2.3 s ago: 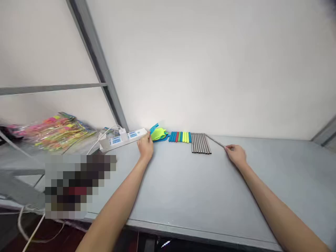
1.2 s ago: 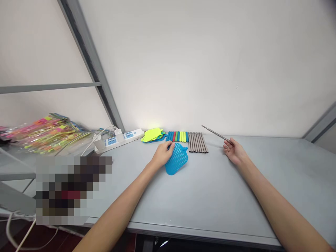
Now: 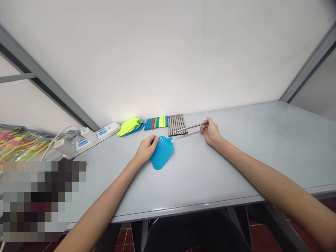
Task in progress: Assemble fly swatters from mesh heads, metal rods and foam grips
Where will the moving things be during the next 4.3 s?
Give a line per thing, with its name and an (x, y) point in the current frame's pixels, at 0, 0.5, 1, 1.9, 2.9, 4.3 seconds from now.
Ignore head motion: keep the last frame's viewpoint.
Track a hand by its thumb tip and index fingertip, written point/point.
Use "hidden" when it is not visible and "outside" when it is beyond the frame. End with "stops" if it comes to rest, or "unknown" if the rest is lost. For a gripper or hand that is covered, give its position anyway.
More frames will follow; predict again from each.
blue mesh swatter head: (162, 152) (165, 154) (165, 155) (165, 156) (165, 157) (158, 158)
silver metal rod: (191, 127) (191, 130) (191, 131) (192, 132) (190, 134) (189, 135)
left hand: (159, 138)/(157, 145) (161, 139)/(159, 146) (160, 139)/(159, 146) (161, 139)/(159, 147) (161, 140)/(160, 147) (138, 137)/(134, 134)
right hand: (207, 118)/(205, 122) (206, 119)/(204, 123) (205, 118)/(203, 124) (205, 121)/(202, 124) (203, 121)/(201, 125) (202, 121)/(199, 126)

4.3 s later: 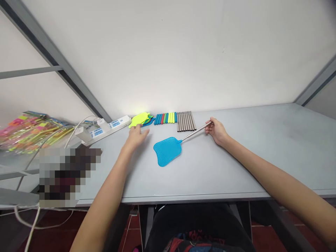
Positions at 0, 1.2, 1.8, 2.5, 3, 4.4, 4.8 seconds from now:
blue mesh swatter head: (167, 150) (167, 150) (173, 149) (172, 140) (169, 136) (167, 146) (166, 146)
silver metal rod: (197, 132) (196, 132) (200, 131) (202, 127) (202, 127) (204, 130) (203, 130)
left hand: (149, 130)/(144, 127) (111, 148)/(110, 142) (181, 150)/(179, 132) (169, 132)/(165, 127) (168, 133)/(162, 127) (165, 138)/(156, 133) (164, 139)/(156, 134)
right hand: (211, 118)/(208, 123) (210, 119)/(207, 124) (215, 118)/(211, 122) (221, 118)/(216, 121) (221, 118)/(216, 122) (218, 120)/(214, 123) (218, 119)/(213, 123)

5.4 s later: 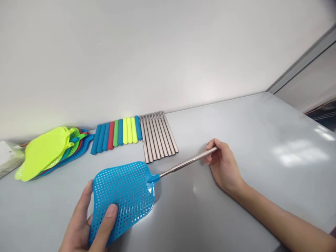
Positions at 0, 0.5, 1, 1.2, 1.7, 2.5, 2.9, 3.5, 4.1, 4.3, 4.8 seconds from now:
blue mesh swatter head: (128, 195) (128, 196) (126, 195) (125, 196) (124, 200) (114, 211) (116, 208) (118, 207) (119, 219) (126, 219) (128, 220)
silver metal rod: (189, 162) (191, 159) (192, 158) (191, 160) (191, 161) (193, 169) (201, 166) (202, 168) (210, 171) (212, 173) (215, 170)
right hand: (217, 140)/(209, 150) (216, 141)/(210, 150) (217, 142)/(211, 151) (216, 142)/(210, 151) (216, 146)/(213, 154) (220, 149)/(219, 162) (218, 151)/(215, 164) (216, 155)/(225, 176) (226, 155)/(238, 185) (226, 156)/(240, 186) (227, 151)/(241, 182)

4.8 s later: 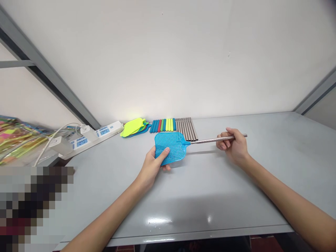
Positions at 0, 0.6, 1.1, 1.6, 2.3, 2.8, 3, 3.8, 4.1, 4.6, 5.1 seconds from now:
blue mesh swatter head: (171, 148) (174, 147) (172, 148) (174, 149) (176, 153) (178, 155) (179, 155) (179, 162) (178, 170) (178, 159) (176, 162)
silver metal rod: (218, 139) (223, 141) (222, 142) (224, 146) (226, 148) (229, 150) (230, 148) (232, 146) (227, 147) (228, 146) (228, 152)
left hand: (170, 149)/(169, 150) (173, 151)/(173, 149) (172, 150)/(172, 150) (174, 152)/(173, 151) (174, 153)/(173, 157) (176, 155)/(176, 160) (177, 156)/(176, 158) (172, 150)/(178, 152) (172, 151)/(176, 154) (178, 154)/(182, 151) (179, 158)/(182, 154)
right hand: (227, 130)/(233, 145) (215, 135)/(220, 151) (212, 137)/(218, 156) (207, 140)/(208, 159) (205, 143)/(206, 162) (205, 145)/(208, 164) (205, 145)/(209, 164) (208, 147)/(213, 163) (205, 146)/(209, 165) (206, 141)/(207, 161) (204, 151)/(215, 172)

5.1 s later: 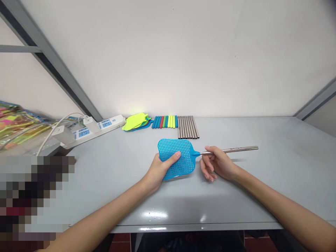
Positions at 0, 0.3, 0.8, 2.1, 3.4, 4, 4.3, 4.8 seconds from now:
silver metal rod: (229, 150) (229, 152) (224, 151) (227, 145) (219, 140) stops
left hand: (180, 154)/(183, 150) (181, 158)/(181, 154) (186, 166)/(184, 164) (178, 150)/(183, 146) (174, 148)/(178, 144) (169, 145)/(176, 144) stops
right hand: (205, 148)/(214, 169) (206, 152)/(219, 170) (205, 154)/(221, 172) (211, 137)/(217, 156) (219, 134)/(223, 147) (219, 134)/(223, 147) stops

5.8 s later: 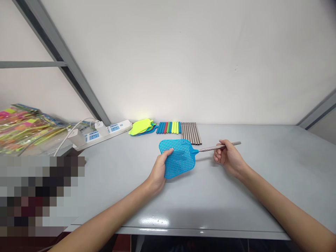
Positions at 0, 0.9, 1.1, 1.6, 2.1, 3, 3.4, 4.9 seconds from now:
blue mesh swatter head: (178, 157) (178, 158) (178, 157) (179, 157) (182, 161) (181, 169) (181, 168) (183, 160)
silver metal rod: (220, 146) (219, 147) (220, 147) (220, 146) (223, 147) (222, 153) (221, 152) (226, 152)
left hand: (173, 149)/(179, 149) (172, 149)/(178, 149) (172, 149)/(178, 149) (173, 149)/(179, 149) (177, 151)/(185, 153) (182, 160)/(185, 159) (183, 160)/(185, 159) (186, 162)/(185, 162)
right hand: (220, 141)/(223, 152) (219, 142)/(222, 153) (220, 142)/(221, 152) (220, 141)/(220, 147) (234, 140)/(239, 137) (236, 142)/(243, 150) (237, 140)/(243, 150) (238, 143)/(245, 150)

